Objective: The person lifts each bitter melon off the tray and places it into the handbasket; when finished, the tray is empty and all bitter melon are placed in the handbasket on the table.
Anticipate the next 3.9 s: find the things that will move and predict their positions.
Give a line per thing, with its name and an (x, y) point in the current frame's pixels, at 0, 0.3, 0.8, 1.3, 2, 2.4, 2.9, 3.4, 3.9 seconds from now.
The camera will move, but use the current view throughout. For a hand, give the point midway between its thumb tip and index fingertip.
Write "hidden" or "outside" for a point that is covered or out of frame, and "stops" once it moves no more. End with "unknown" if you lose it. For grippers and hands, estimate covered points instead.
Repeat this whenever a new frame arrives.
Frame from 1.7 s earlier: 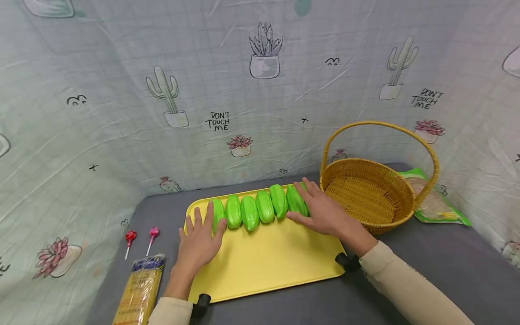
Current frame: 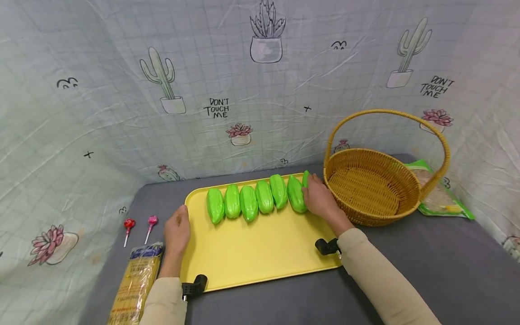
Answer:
green bitter melon: (308, 183) (308, 183) (307, 182) (306, 180) (306, 174) (313, 173) (334, 176) (354, 174) (372, 178)
left hand: (181, 207) (183, 211) (184, 218) (179, 215) stops
right hand: (305, 181) (306, 182) (306, 181) (306, 179) (305, 172) (314, 172) (334, 174) (353, 171) (371, 170)

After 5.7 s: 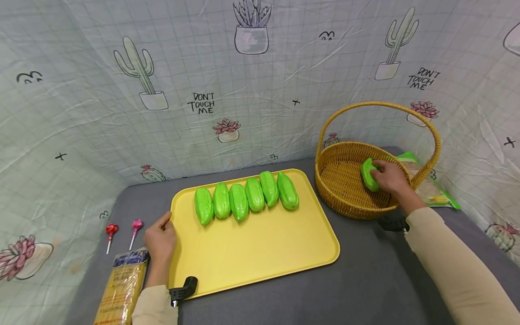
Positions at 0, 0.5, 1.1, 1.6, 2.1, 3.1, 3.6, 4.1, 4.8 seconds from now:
right hand: (372, 165) (374, 161) (352, 153) (324, 158) (293, 176) (285, 180) stops

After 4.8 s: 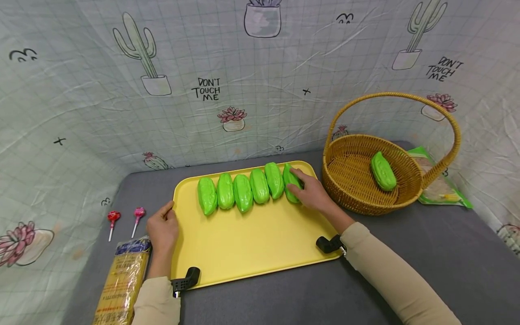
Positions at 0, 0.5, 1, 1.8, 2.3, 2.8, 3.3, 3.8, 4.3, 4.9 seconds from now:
green bitter melon: (292, 183) (292, 183) (292, 180) (304, 172) (320, 167) (341, 164) (352, 163) (356, 166) (361, 169) (366, 169)
right hand: (288, 176) (288, 177) (290, 173) (301, 167) (320, 162) (343, 157) (353, 155) (355, 156) (360, 159) (365, 159)

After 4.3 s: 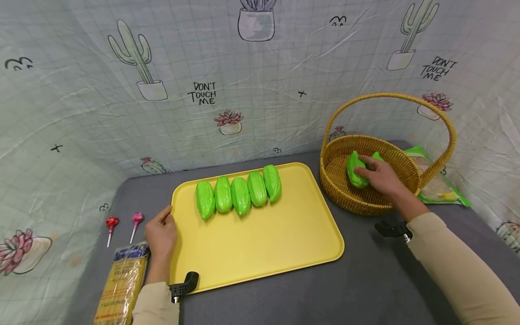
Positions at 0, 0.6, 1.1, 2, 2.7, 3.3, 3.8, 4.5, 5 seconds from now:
right hand: (357, 160) (362, 159) (362, 161) (362, 163) (360, 160) (321, 162) (286, 173) (270, 173) (266, 177)

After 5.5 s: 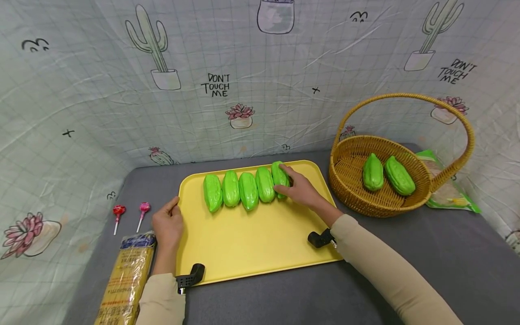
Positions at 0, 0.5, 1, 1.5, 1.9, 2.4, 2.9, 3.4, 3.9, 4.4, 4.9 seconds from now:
green bitter melon: (280, 180) (281, 179) (283, 179) (284, 178) (286, 176) (293, 171) (307, 172) (328, 170) (338, 167) (348, 165) (351, 163)
right hand: (276, 174) (276, 175) (279, 175) (280, 174) (282, 173) (291, 169) (306, 170) (327, 168) (338, 165) (349, 161) (352, 159)

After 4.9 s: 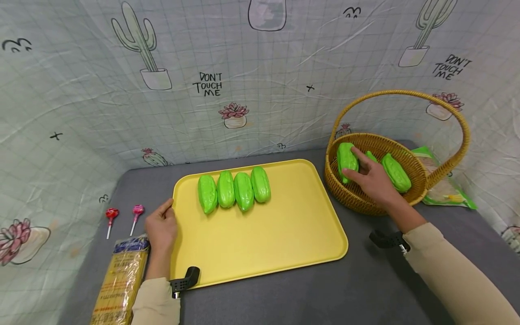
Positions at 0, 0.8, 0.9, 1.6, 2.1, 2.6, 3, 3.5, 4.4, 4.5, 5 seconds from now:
green bitter melon: (347, 162) (351, 166) (351, 166) (356, 170) (357, 169) (357, 170) (354, 171) (346, 169) stops
right hand: (347, 157) (348, 160) (349, 161) (353, 164) (353, 164) (352, 164) (352, 165) (356, 165) (354, 163) (349, 163) (311, 168)

